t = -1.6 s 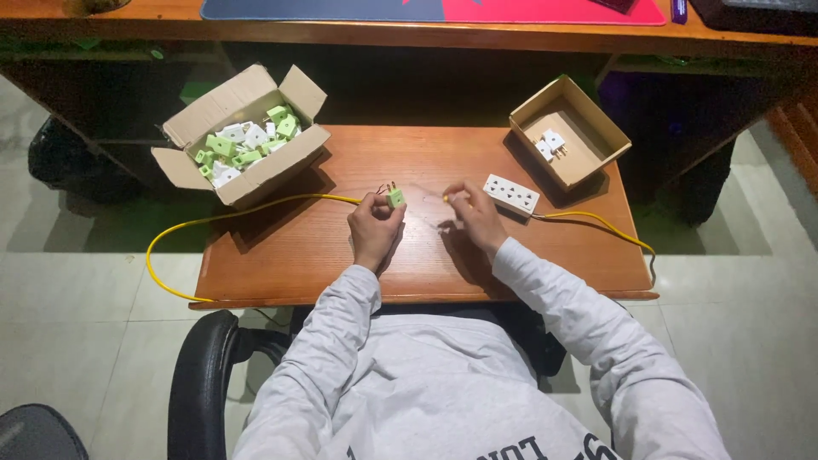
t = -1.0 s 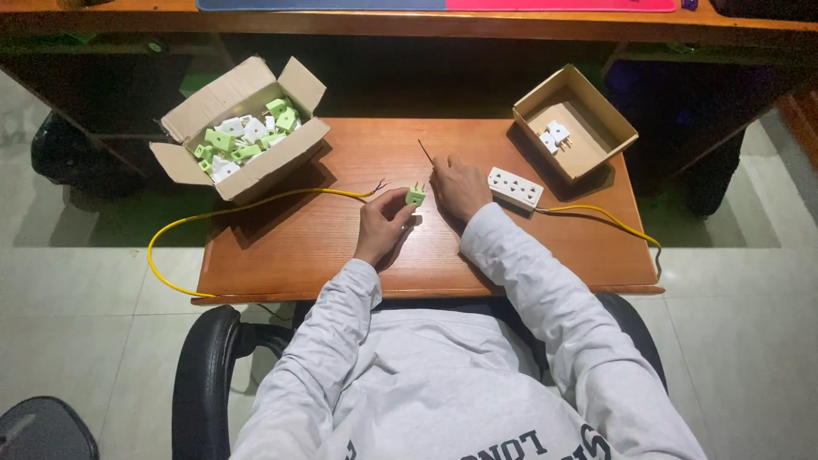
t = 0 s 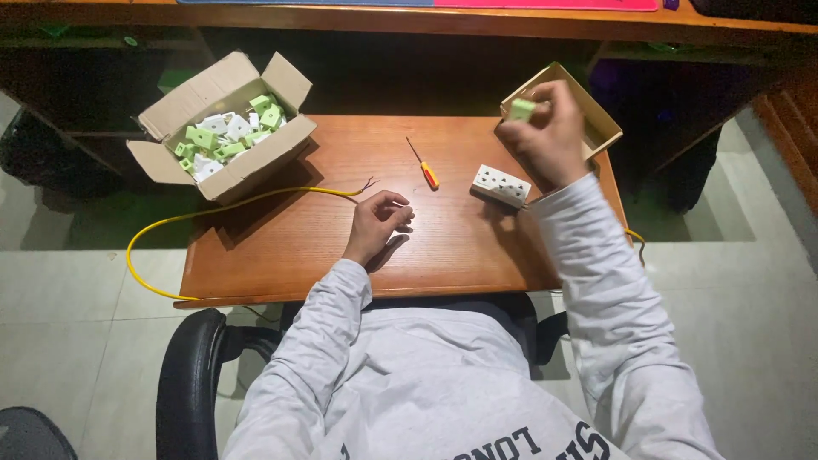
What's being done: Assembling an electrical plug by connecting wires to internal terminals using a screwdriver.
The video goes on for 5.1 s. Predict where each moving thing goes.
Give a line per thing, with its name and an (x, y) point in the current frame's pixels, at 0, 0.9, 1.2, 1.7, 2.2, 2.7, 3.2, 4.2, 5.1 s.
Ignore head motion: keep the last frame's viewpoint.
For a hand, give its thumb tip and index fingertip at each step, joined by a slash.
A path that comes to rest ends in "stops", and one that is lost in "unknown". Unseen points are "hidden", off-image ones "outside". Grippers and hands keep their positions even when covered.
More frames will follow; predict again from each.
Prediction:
green two-pin plug: (520, 110) hidden hidden (557, 165) stops
left hand: (412, 211)/(407, 208) (416, 213)/(411, 204) (415, 213)/(411, 205) (414, 213)/(411, 203) (416, 215)/(412, 206) (415, 217)/(413, 207) (406, 213)/(403, 201) (280, 119)/(270, 114) (412, 223)/(403, 214)
right hand: (500, 130)/(526, 102) (561, 145)/(568, 142) (557, 142)/(563, 145) (574, 123)/(576, 120) (507, 168)/(518, 174) (443, 257)/(451, 254) (436, 250)/(445, 250) (432, 246)/(436, 243) (417, 215)/(411, 184)

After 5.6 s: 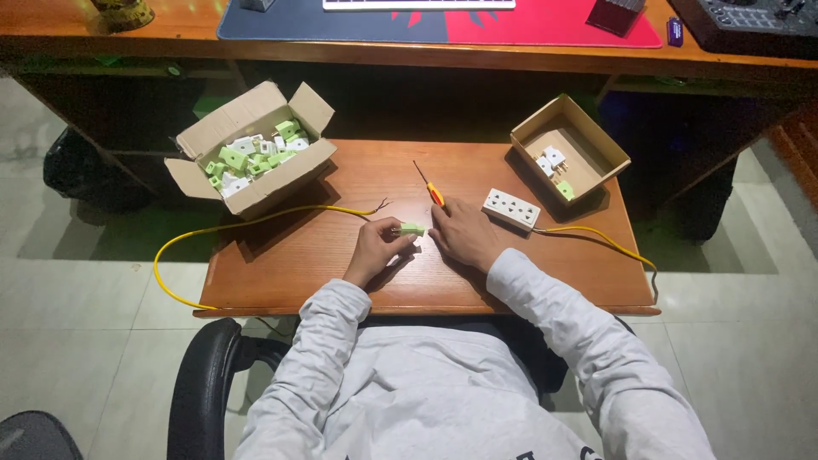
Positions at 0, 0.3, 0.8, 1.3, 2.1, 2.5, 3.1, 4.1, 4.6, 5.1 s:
red and yellow screwdriver: (431, 187) (437, 199) (446, 219) (462, 217) (453, 225) (451, 225) (451, 219) (452, 226) (451, 223) (453, 220)
green plug body: (410, 229) (408, 224) (407, 215) (415, 212) (419, 216) stops
left hand: (419, 241)/(413, 234) (415, 232)/(417, 214) (419, 221)/(416, 224) (425, 221)/(416, 219) (427, 226)/(420, 222) (425, 226)/(421, 220) (425, 225)/(420, 217) (428, 231)/(422, 226) stops
right hand: (428, 232)/(431, 207) (434, 231)/(432, 214) (453, 232)/(447, 228) (464, 216)/(462, 213) (447, 230)/(451, 225) (448, 228)/(450, 222) (453, 223)/(455, 220) (444, 236)/(441, 221) (448, 222)/(450, 219) (445, 232)/(438, 207)

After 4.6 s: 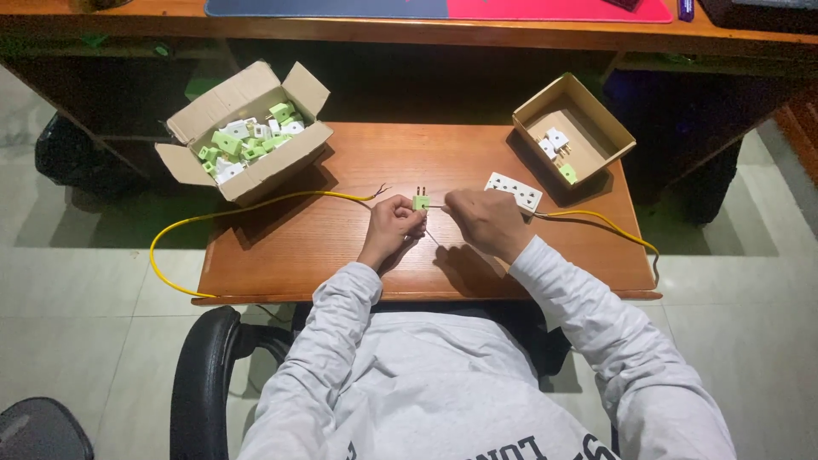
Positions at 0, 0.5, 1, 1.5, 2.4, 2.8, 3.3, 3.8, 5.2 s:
right hand: (448, 207)/(450, 203) (445, 217)/(438, 191) (454, 210)/(436, 187) (449, 209)/(443, 192) (443, 215)/(437, 187) (444, 216)/(438, 188) (450, 215)/(432, 188) (438, 224)/(431, 191) (454, 218)/(451, 207)

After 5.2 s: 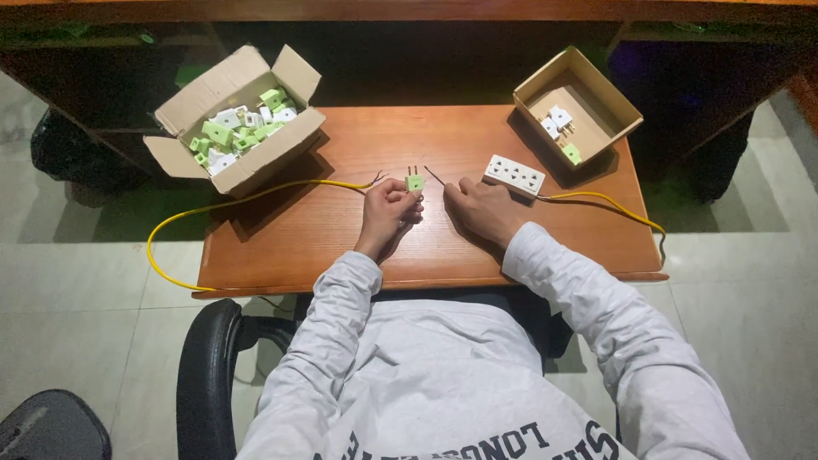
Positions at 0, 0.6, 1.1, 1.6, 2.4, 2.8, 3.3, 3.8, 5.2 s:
green plug body: (414, 183) (416, 184) (417, 184) (426, 187) (428, 182) (421, 185) (429, 195) (422, 200) hidden
left hand: (422, 194)/(417, 190) (423, 195)/(418, 190) (424, 195)/(419, 188) (427, 184)/(430, 177) (428, 176)/(433, 174) (418, 179)/(428, 177) (431, 196)/(437, 180) (423, 204)/(427, 186) (418, 197)/(420, 195)
right hand: (454, 204)/(451, 193) (443, 220)/(444, 218) (428, 207)/(418, 167) (424, 201)/(425, 175) (425, 195)/(430, 171) (448, 218)/(451, 199) (438, 192)/(436, 166) (433, 199)/(428, 192) (446, 192)/(443, 183)

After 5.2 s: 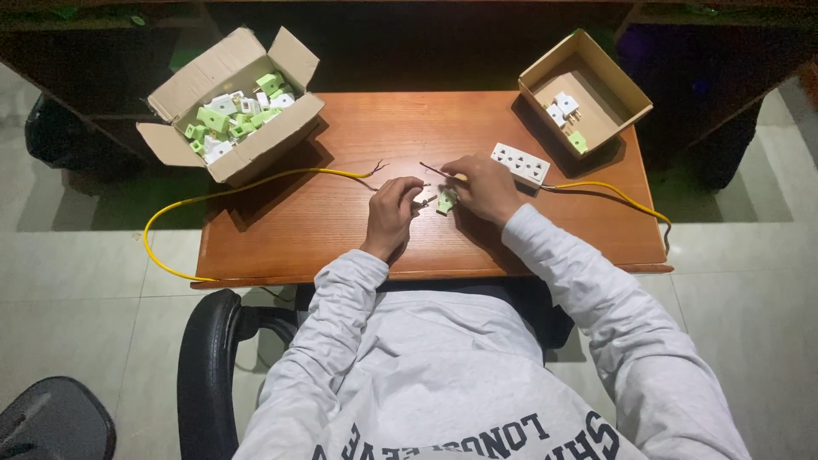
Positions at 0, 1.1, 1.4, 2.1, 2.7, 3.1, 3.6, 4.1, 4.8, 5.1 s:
red and yellow screwdriver: (450, 176) (462, 165) (461, 166) (459, 171) (467, 167) (464, 167) (465, 166) (464, 165) (491, 143) (490, 143)
left hand: (419, 186)/(422, 184) (428, 183)/(427, 176) (427, 184)/(427, 175) (427, 184)/(427, 178) (430, 188)/(430, 175) (430, 189)/(426, 173) (434, 191)/(431, 175) (433, 191)/(431, 176) (431, 177)/(432, 164) (431, 205)/(430, 187)
right hand: (448, 181)/(445, 172) (474, 156)/(470, 158) (473, 156)/(471, 158) (468, 160)/(470, 162) (473, 145)/(464, 152) (472, 160)/(462, 146) (476, 156)/(465, 138) (472, 162)/(462, 142) (502, 127)/(490, 127) (501, 127)/(490, 125)

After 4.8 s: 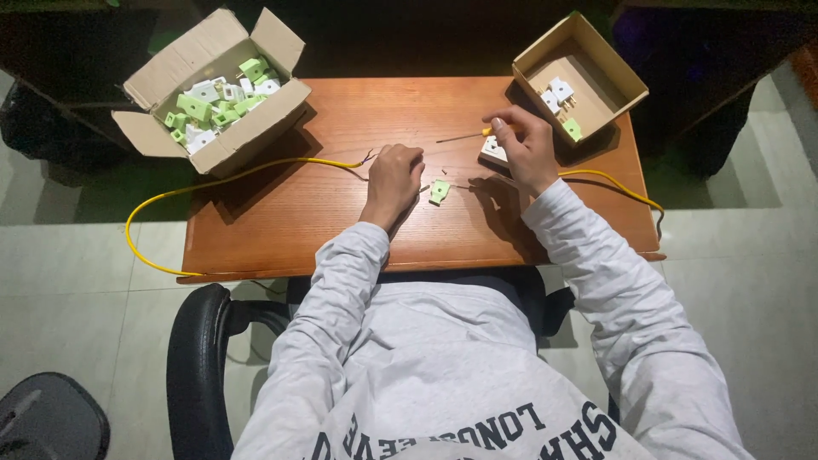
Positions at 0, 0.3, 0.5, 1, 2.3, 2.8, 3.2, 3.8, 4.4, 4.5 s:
red and yellow screwdriver: (483, 132) (482, 132) (477, 136) (458, 159) stops
left hand: (423, 166)/(423, 153) (422, 195)/(421, 177) (419, 195)/(418, 191) (423, 182)/(422, 177) (420, 182)/(424, 178) (419, 180)/(413, 171) (418, 182)/(412, 175) (419, 182)/(410, 170) (421, 185)/(417, 174) (422, 186)/(418, 174)
right hand: (494, 114)/(482, 114) (493, 114)/(482, 112) (486, 121)/(477, 117) (462, 145)/(455, 148) (459, 149)/(452, 147) (461, 152)/(453, 129) (462, 150)/(453, 136) (463, 146)/(452, 136) (458, 147)/(453, 128) (460, 144)/(454, 127)

